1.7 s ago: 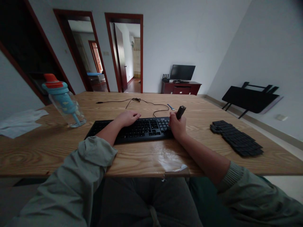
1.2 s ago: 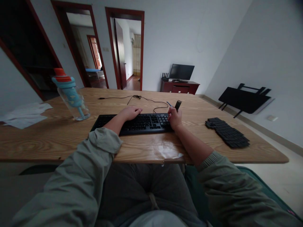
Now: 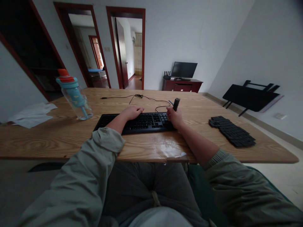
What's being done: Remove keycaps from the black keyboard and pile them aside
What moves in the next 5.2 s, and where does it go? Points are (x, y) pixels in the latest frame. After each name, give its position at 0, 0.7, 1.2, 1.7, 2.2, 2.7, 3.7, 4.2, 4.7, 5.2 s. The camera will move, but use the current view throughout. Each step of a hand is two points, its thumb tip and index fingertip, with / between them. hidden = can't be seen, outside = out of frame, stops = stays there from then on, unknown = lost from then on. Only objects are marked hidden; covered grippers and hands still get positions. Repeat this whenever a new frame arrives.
black keycap puller tool: (176, 105) (189, 103) (234, 113) (231, 111) (237, 113) (221, 124) (218, 124) (187, 118) (195, 93) (179, 106)
right hand: (166, 107)/(169, 112) (178, 104)/(180, 110) (220, 110)/(223, 116) (217, 112)/(220, 116) (221, 113)/(223, 116) (219, 126)/(223, 121) (216, 128)/(214, 125) (182, 120)/(183, 121) (184, 92)/(184, 92) (170, 103)/(171, 105)

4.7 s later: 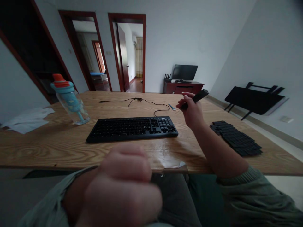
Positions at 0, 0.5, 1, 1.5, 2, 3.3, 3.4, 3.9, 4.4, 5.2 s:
black keycap puller tool: (195, 99) (178, 112) (176, 114) (178, 113) (178, 114) (177, 112) (177, 112) (177, 111) (177, 111) (180, 117)
left hand: (167, 193)/(178, 190) (139, 114)/(138, 116) (138, 114)/(136, 118) (139, 115)/(136, 119) (139, 115)/(136, 120) (168, 130)/(168, 131) (167, 130)/(168, 131) (163, 130)/(162, 131) (163, 130)/(162, 131) (160, 126)/(160, 126)
right hand: (183, 98)/(183, 97) (169, 109)/(170, 110) (166, 114)/(167, 115) (170, 114)/(169, 114) (169, 115)/(168, 114) (170, 113)/(168, 111) (170, 112)/(168, 112) (170, 114)/(167, 114) (171, 113)/(168, 114) (173, 118)/(170, 118)

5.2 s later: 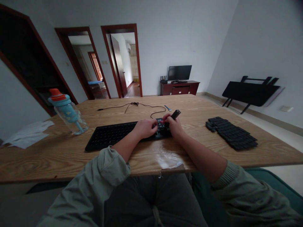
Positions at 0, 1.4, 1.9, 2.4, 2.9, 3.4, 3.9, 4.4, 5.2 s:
black keycap puller tool: (174, 117) (170, 114) (167, 112) (160, 114) (158, 118) (179, 109) (170, 113) (164, 115) (156, 116)
right hand: (167, 119)/(164, 119) (159, 115)/(163, 121) (159, 116)/(161, 121) (155, 117)/(158, 123) (154, 120)/(158, 124) (168, 110)/(172, 116) (160, 115)/(163, 119) (156, 117)/(158, 122) (150, 117)/(155, 124)

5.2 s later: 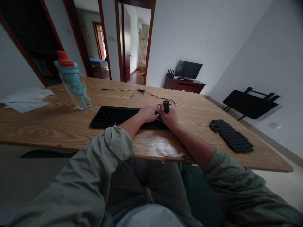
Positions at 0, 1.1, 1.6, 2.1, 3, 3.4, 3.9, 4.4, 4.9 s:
black keycap puller tool: (166, 107) (245, 117) (235, 118) (241, 121) (219, 134) (220, 134) (220, 134) (224, 134) (221, 133)
right hand: (160, 106)/(163, 114) (231, 108)/(229, 119) (222, 116)/(222, 122) (226, 118)/(229, 122) (216, 137)/(216, 135) stops

